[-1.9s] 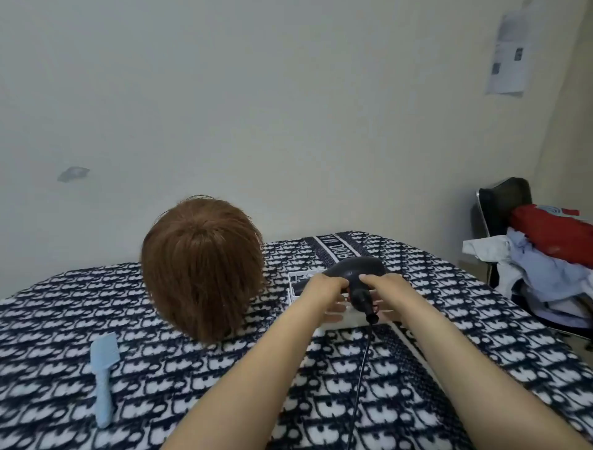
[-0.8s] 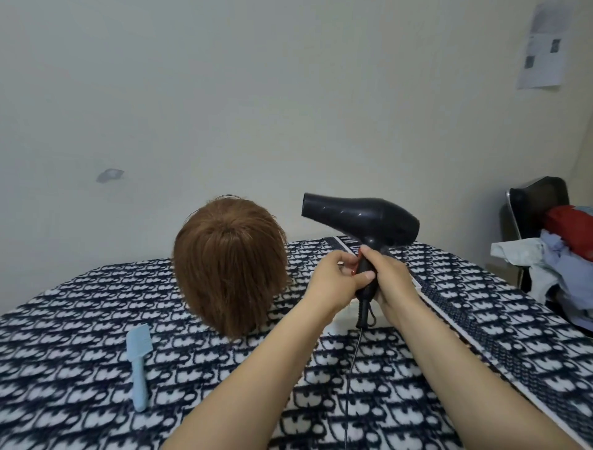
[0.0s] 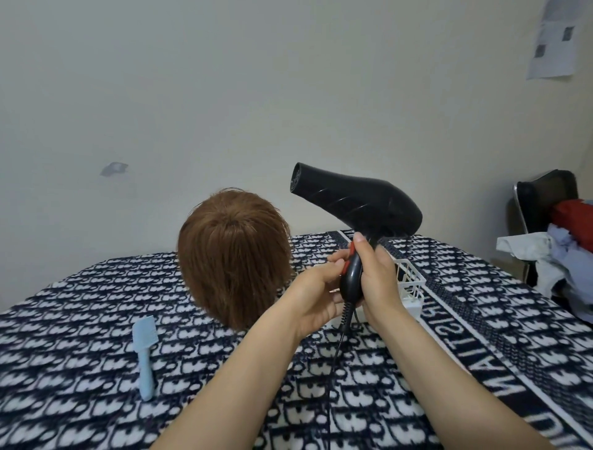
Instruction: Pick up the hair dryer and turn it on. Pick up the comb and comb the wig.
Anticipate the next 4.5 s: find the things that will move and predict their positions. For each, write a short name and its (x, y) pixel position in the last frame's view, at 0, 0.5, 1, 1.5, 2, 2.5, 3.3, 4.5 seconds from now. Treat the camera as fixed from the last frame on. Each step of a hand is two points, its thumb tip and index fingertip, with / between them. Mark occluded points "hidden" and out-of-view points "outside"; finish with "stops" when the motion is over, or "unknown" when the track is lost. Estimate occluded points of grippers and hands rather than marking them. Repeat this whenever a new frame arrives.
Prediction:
black hair dryer: (368, 209) (373, 210) (370, 211) (348, 218) (353, 222) (344, 217) (310, 221) (348, 224)
light blue comb: (145, 353) (145, 353) (145, 353) (145, 353) (145, 353) (145, 353) (139, 343) (221, 249)
left hand: (344, 264)/(359, 261) (351, 266)/(365, 255) (333, 240)/(333, 242) (309, 219)/(310, 222) (315, 223)/(314, 224) (295, 222)/(301, 226) (150, 364)/(134, 364) (216, 260)/(216, 255)
right hand: (354, 235)/(345, 248) (359, 236)/(352, 248) (356, 240)/(357, 250) (336, 248)/(332, 273) (341, 248)/(336, 280) (326, 252)/(323, 269) (293, 257)/(289, 271) (334, 259)/(335, 262)

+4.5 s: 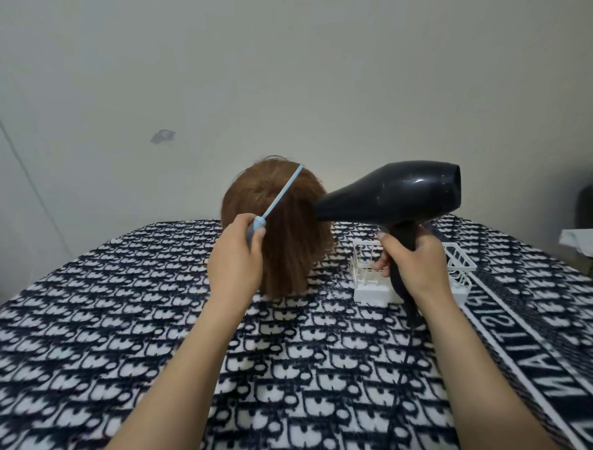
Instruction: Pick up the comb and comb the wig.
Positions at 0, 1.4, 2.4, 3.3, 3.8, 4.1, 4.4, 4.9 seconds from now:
black hair dryer: (398, 197) (396, 202) (384, 208) (427, 190) (420, 190) (423, 189) (416, 192) (399, 199)
light blue comb: (268, 212) (298, 255) (296, 286) (298, 227) (298, 200) (309, 226) (311, 242) (310, 263)
left hand: (259, 225)/(259, 221) (281, 264)/(278, 258) (274, 288)/(282, 279) (277, 238)/(272, 241) (276, 207)/(269, 211) (290, 233)/(285, 236) (290, 251)/(288, 251) (290, 267)/(289, 266)
right hand: (380, 234)/(381, 237) (386, 241)/(390, 250) (380, 248)/(382, 253) (404, 226)/(405, 236) (400, 227)/(403, 238) (402, 227)/(406, 240) (396, 229)/(400, 238) (385, 237)/(388, 245)

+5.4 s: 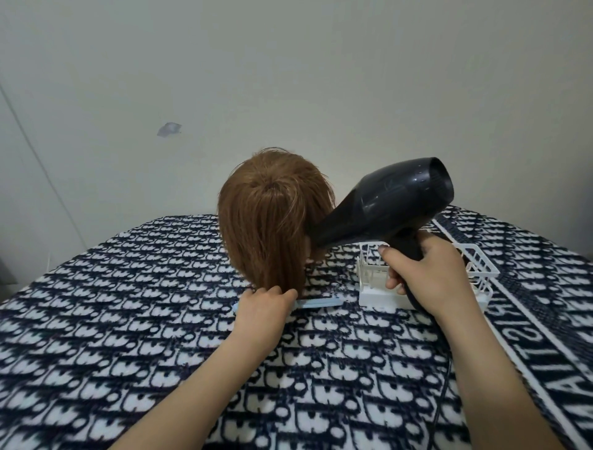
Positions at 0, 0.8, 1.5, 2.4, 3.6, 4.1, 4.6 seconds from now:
black hair dryer: (391, 202) (443, 186) (432, 186) (415, 196) (438, 182) (432, 185) (423, 185)
light blue comb: (302, 304) (296, 215) (321, 199) (324, 274) (316, 219) (320, 260) (309, 286)
left hand: (281, 303)/(287, 297) (291, 227)/(283, 227) (314, 206)/(307, 215) (310, 280)/(308, 279) (309, 224)/(301, 233) (306, 265)/(302, 270) (296, 283)/(299, 276)
right hand: (383, 248)/(385, 251) (416, 223)/(416, 237) (405, 225)/(408, 234) (396, 236)/(401, 245) (410, 224)/(413, 238) (406, 226)/(410, 240) (398, 230)/(401, 240)

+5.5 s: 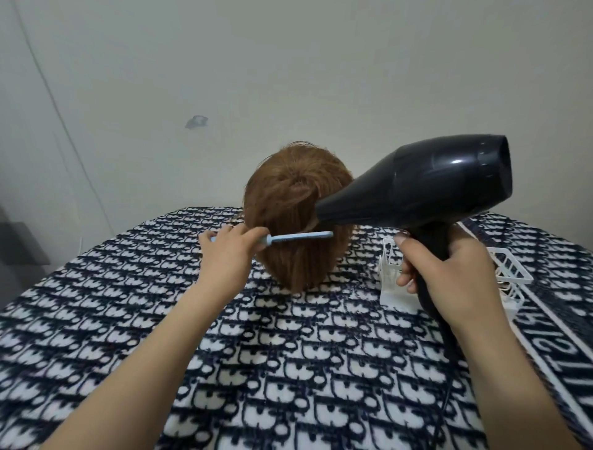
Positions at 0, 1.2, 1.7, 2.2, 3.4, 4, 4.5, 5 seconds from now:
black hair dryer: (426, 186) (391, 202) (393, 203) (386, 207) (352, 180) (358, 196) (393, 196) (421, 185)
light blue comb: (276, 238) (286, 284) (279, 265) (281, 288) (283, 257) (267, 300) (260, 236) (287, 266)
left hand: (255, 240)/(264, 233) (248, 292)/(272, 276) (256, 273)/(270, 261) (266, 286)/(272, 281) (291, 260)/(297, 262) (276, 303)/(278, 299) (262, 251)/(265, 243) (262, 279)/(278, 267)
right hand: (399, 235)/(403, 244) (378, 250)/(384, 257) (380, 251)/(386, 256) (377, 254)/(382, 259) (342, 227)/(350, 236) (350, 244)/(355, 249) (377, 242)/(382, 251) (398, 232)/(402, 244)

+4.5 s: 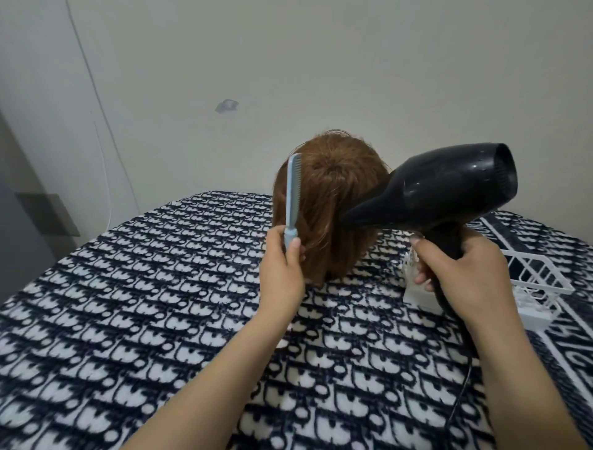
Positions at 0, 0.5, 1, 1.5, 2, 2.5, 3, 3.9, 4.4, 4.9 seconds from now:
black hair dryer: (437, 190) (471, 181) (442, 194) (479, 177) (475, 177) (444, 192) (441, 193) (431, 197) (418, 206) (425, 201)
light blue comb: (292, 223) (314, 255) (318, 287) (311, 223) (309, 214) (313, 237) (313, 246) (314, 261) (315, 273) (318, 280)
left hand: (293, 237)/(296, 230) (288, 266)/(305, 255) (287, 290)/(312, 275) (282, 233)/(297, 217) (284, 215)/(297, 208) (284, 242)/(304, 228) (272, 264)/(304, 240) (284, 268)/(308, 252) (278, 277)/(310, 260) (294, 284)/(313, 268)
right hand: (415, 237)/(420, 247) (439, 229)/(443, 241) (421, 242)/(427, 252) (439, 225)/(444, 234) (437, 226)/(440, 236) (420, 239)/(427, 250) (418, 239)/(424, 250) (412, 243)/(417, 250) (406, 251)/(413, 259) (410, 248)/(416, 254)

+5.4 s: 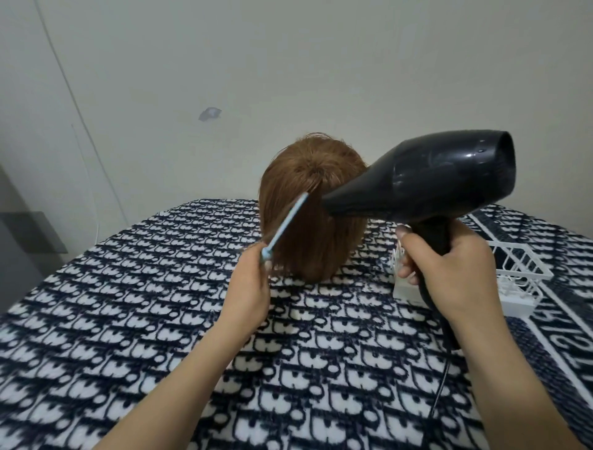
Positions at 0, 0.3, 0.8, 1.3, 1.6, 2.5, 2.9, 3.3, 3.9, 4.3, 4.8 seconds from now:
black hair dryer: (429, 180) (399, 187) (338, 129) (320, 152) (320, 167) (372, 159) (413, 151) (396, 181) (402, 195) (423, 166) (439, 154)
light blue comb: (275, 238) (255, 242) (282, 210) (293, 257) (293, 278) (269, 225) (301, 246) (302, 265) (308, 295) (302, 251) (294, 217)
left hand: (269, 257)/(276, 250) (262, 249)/(269, 251) (291, 213)/(297, 214) (305, 259)/(308, 260) (303, 279)/(315, 282) (270, 239)/(275, 232) (276, 267)/(293, 246) (272, 280)/(291, 263) (275, 304)/(300, 283) (267, 271)/(292, 249) (264, 228)/(284, 209)
right hand: (400, 228)/(405, 236) (377, 234)/(383, 240) (336, 175)/(348, 190) (319, 196)/(332, 208) (322, 210)/(334, 221) (360, 208)/(375, 221) (394, 204)/(404, 216) (387, 232)/(396, 240) (391, 239)/(399, 246) (400, 213)/(408, 227) (410, 201)/(415, 213)

